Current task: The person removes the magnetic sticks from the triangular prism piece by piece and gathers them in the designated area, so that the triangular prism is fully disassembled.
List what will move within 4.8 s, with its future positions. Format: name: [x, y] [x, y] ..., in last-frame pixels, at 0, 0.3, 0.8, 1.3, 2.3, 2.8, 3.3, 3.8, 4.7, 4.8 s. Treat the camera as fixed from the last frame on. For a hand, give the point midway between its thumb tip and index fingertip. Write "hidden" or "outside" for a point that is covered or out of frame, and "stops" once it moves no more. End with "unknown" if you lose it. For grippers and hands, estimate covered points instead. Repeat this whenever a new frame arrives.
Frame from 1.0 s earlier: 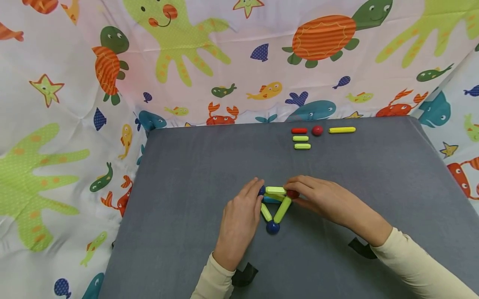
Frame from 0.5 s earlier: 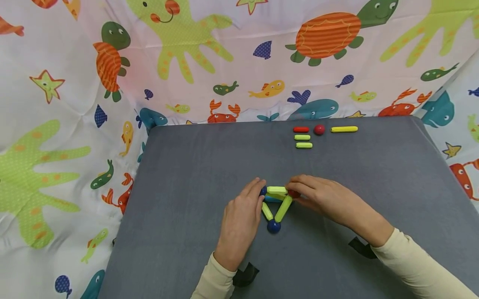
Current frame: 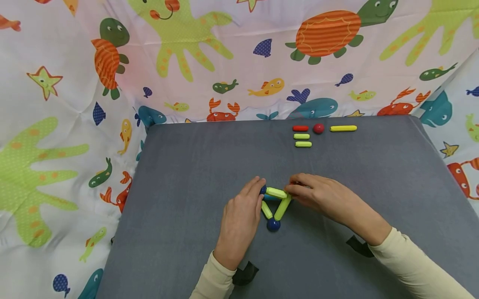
red magnetic ball: [295, 191] [296, 191] [298, 192] [301, 190] [324, 141] stops
right hand: [291, 196] [294, 193] [295, 196] [294, 194] [321, 144] [321, 141] [320, 141] [305, 146] [269, 193] [269, 193]

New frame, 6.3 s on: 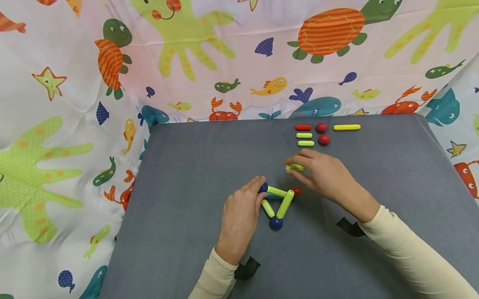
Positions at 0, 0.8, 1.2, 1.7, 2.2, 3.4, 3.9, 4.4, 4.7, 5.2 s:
short lime-green magnetic stick: [296, 168] [305, 158] [307, 154] stops
right hand: [288, 171] [304, 162] [307, 157] [306, 155] [306, 155] [291, 197] [291, 197] [294, 196] stops

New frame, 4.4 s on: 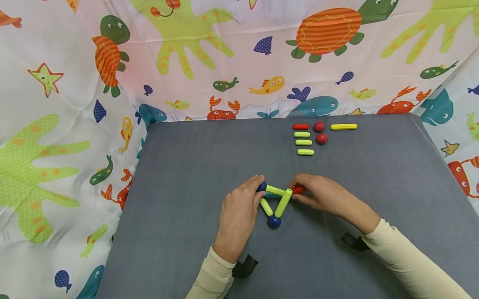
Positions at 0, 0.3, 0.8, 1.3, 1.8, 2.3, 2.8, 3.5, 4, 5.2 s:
short red magnetic stick: [298, 190] [300, 190] [300, 190] [300, 190] [300, 190] [303, 186] [307, 171] [306, 161] stops
right hand: [292, 194] [295, 194] [295, 193] [293, 192] [294, 193] [298, 188] [305, 173] [304, 163] [304, 163] [283, 198]

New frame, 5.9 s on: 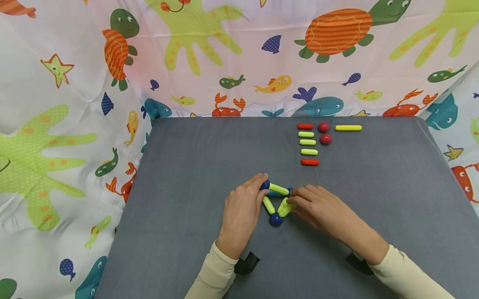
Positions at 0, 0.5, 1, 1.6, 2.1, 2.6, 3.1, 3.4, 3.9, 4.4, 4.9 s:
long lime-green magnetic stick: [287, 206] [292, 212] [290, 215] [286, 218] [287, 219] [291, 218] [316, 194] [330, 180] [343, 155] [346, 138] [345, 138]
right hand: [292, 208] [294, 213] [289, 217] [283, 219] [284, 219] [288, 218] [312, 196] [326, 184] [338, 158] [342, 141] [342, 140]

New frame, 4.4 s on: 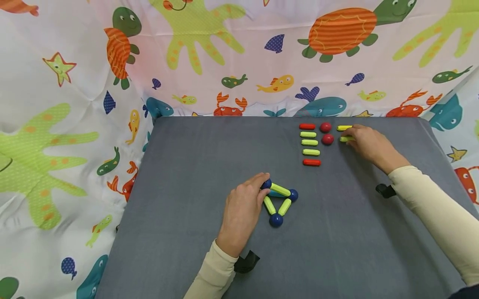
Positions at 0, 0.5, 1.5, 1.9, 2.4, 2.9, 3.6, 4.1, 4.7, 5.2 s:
dark blue magnetic ball: [267, 184] [267, 184] [267, 184] [267, 184] [265, 180] [265, 182] [265, 183] [265, 182] [265, 182] [270, 171]
right hand: [344, 142] [344, 140] [338, 141] [294, 170] [271, 184] [265, 185] [264, 187] [264, 185] [264, 185] [268, 174]

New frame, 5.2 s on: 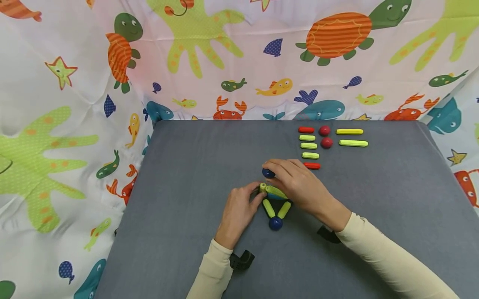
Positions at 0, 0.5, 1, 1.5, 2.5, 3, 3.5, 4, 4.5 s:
dark blue magnetic ball: [269, 173] [303, 157] [331, 150] [330, 152] [327, 155] stops
right hand: [267, 176] [300, 161] [328, 152] [328, 153] [328, 155] [318, 156] [290, 183] [283, 187] [280, 196]

